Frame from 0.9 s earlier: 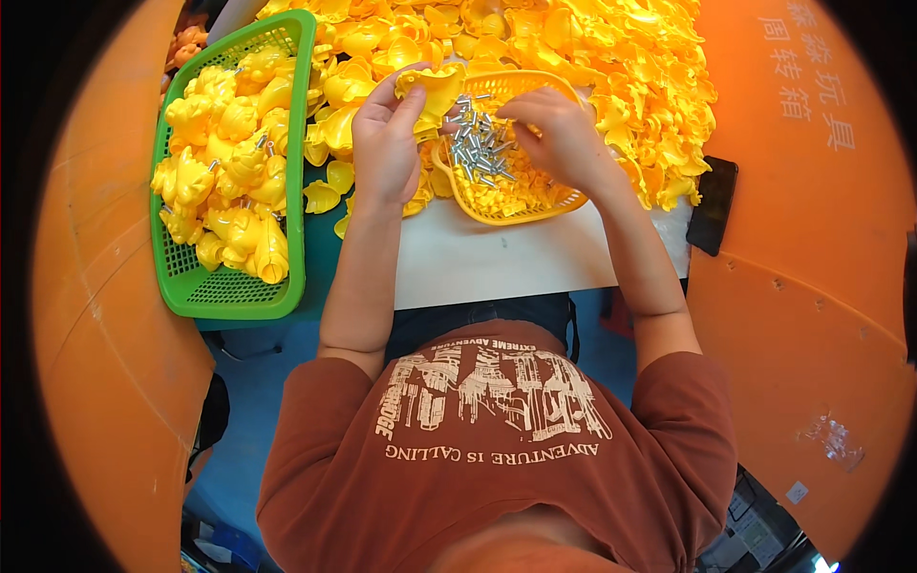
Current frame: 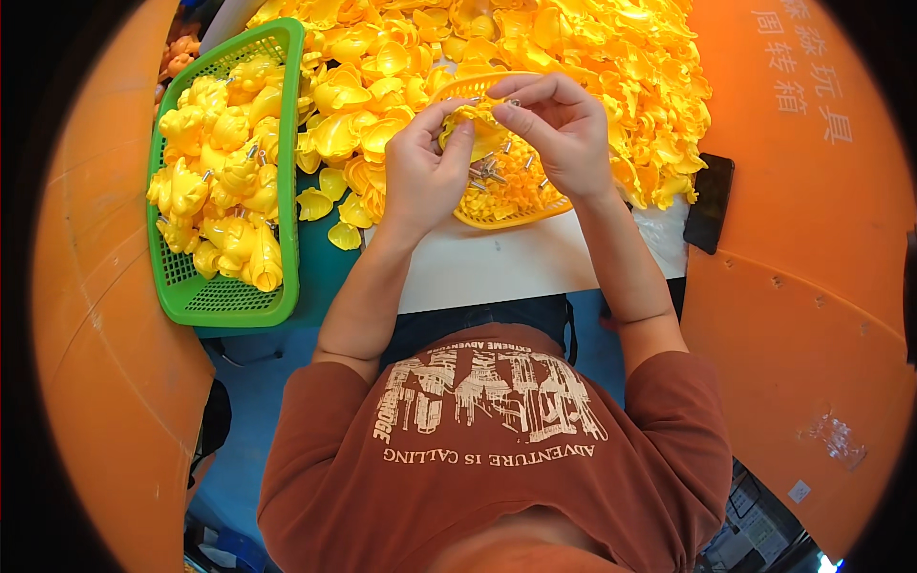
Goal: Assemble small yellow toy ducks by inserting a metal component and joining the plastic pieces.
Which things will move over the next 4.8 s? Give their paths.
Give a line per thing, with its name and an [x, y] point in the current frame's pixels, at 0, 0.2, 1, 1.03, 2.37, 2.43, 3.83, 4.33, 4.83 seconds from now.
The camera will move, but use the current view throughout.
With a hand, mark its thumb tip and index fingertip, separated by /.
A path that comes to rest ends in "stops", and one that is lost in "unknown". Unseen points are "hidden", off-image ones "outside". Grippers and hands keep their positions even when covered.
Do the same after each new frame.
yellow plastic duck body half: [480, 126] [471, 130] [478, 136] [477, 136] [474, 104] [473, 104] [459, 102] [462, 103] [456, 90]
small metal pin: [497, 100] [470, 102] [443, 104] [442, 104] [443, 90] [439, 90] [430, 86] [434, 90] [427, 86]
left hand: [471, 125]/[473, 106] [467, 127]/[469, 108] [470, 125]/[477, 109] [469, 125]/[476, 110] [422, 96]/[457, 80] [422, 96]/[456, 81] [415, 102]/[443, 74] [417, 103]/[445, 77] [423, 102]/[442, 68]
right hand: [501, 116]/[500, 101] [494, 113]/[494, 96] [467, 104]/[465, 98] [465, 103]/[463, 97] [483, 138]/[499, 107] [482, 139]/[495, 104] [475, 117]/[478, 115] [474, 121]/[478, 118] [465, 113]/[476, 110]

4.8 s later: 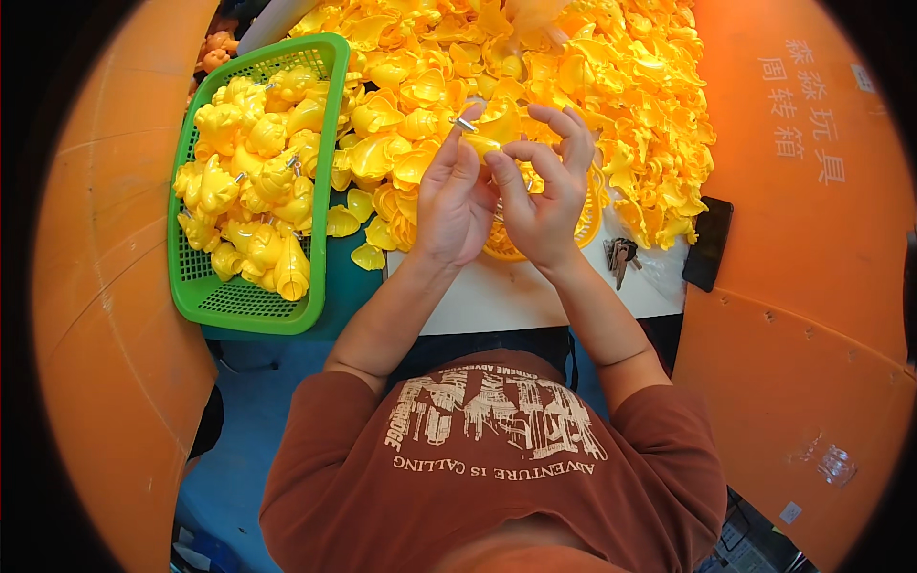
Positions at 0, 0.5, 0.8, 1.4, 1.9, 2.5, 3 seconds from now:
yellow plastic duck body half: [493, 133] [471, 134] [454, 121] [468, 126] [503, 146] stops
small metal pin: [466, 126] [437, 120] [421, 110] [432, 113] [483, 120] [487, 123] [471, 126]
left hand: [463, 141]/[480, 109] [439, 140]/[457, 109] [425, 129]/[439, 100] [436, 132]/[456, 108] [462, 143]/[487, 121] [469, 145]/[487, 121] [462, 152]/[484, 126]
right hand: [500, 156]/[509, 154] outside [387, 8]/outside [499, 92]/[487, 54] [515, 163]/[518, 149] [513, 168]/[509, 158] [494, 173]/[500, 158]

